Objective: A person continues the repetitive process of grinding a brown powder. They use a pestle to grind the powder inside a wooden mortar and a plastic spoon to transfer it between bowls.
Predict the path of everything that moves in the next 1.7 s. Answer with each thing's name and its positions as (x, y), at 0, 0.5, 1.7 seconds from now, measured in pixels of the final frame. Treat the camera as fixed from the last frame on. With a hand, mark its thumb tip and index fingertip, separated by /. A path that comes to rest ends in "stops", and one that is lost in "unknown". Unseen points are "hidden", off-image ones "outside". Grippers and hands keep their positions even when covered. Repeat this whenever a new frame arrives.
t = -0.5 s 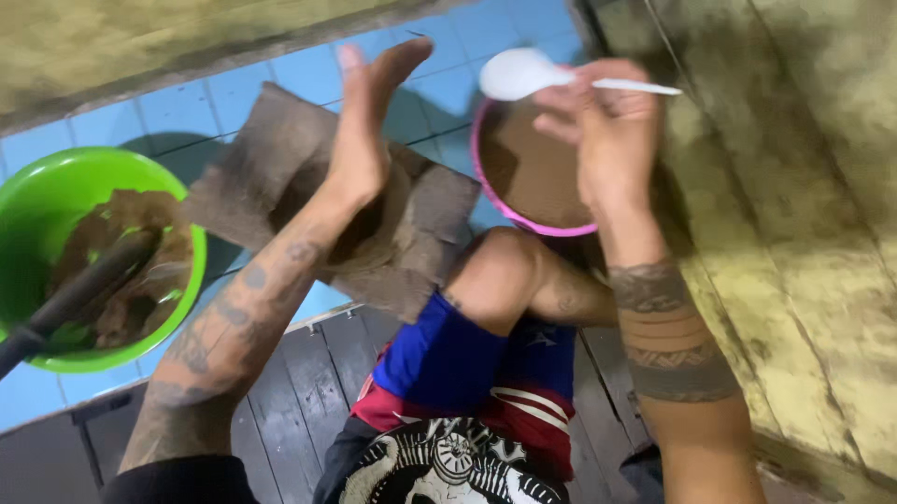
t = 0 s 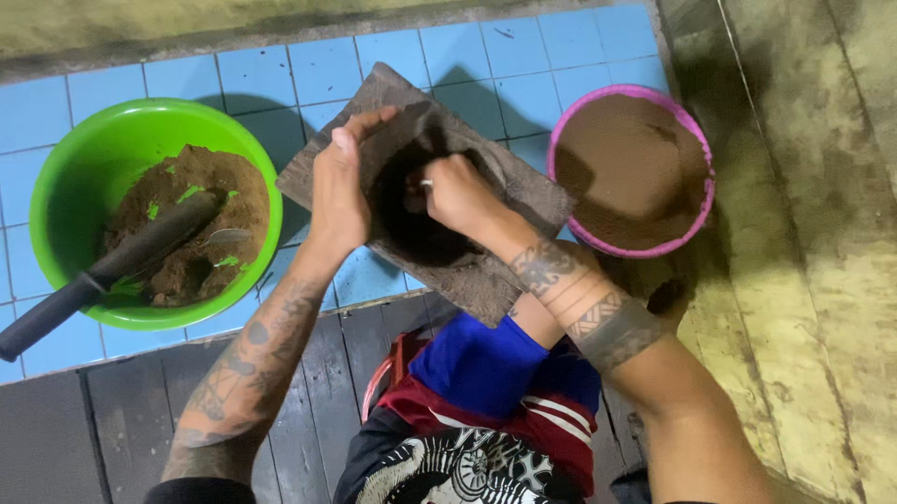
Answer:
white plastic spoon: (425, 185) (432, 186) (440, 206)
right hand: (426, 193)/(425, 196) (442, 209)/(447, 202) (431, 209)/(433, 229)

